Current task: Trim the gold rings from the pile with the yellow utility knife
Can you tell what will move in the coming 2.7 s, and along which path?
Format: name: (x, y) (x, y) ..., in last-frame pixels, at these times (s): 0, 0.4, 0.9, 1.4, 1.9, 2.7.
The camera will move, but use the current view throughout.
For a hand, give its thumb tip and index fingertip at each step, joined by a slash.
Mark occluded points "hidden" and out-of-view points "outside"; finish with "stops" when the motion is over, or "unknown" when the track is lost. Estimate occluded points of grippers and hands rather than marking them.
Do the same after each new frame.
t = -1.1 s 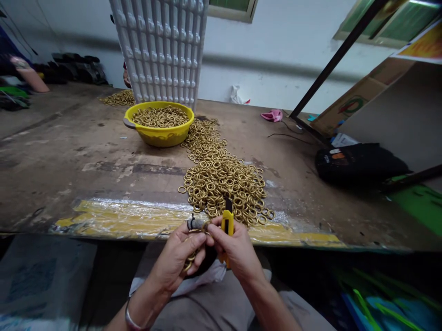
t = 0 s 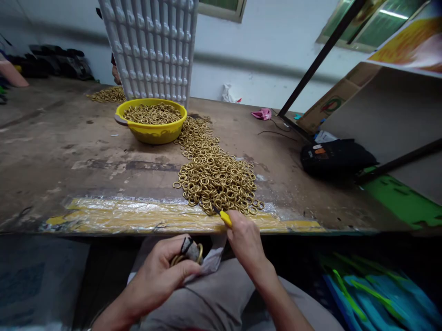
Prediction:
yellow utility knife: (225, 218) (211, 210) (227, 208) (227, 219) (211, 224) (207, 235)
gold ring: hidden hidden (208, 213) (205, 225) (197, 220) (193, 224)
left hand: (198, 260)/(187, 267) (188, 260)/(185, 262) (180, 252)/(184, 253) (196, 228)/(194, 224) (204, 233)/(201, 235) (198, 232)/(194, 241)
right hand: (231, 223)/(223, 223) (216, 214)/(214, 214) (213, 208)/(217, 210) (208, 219)/(209, 217) (202, 226)/(199, 233) (222, 238)/(205, 231)

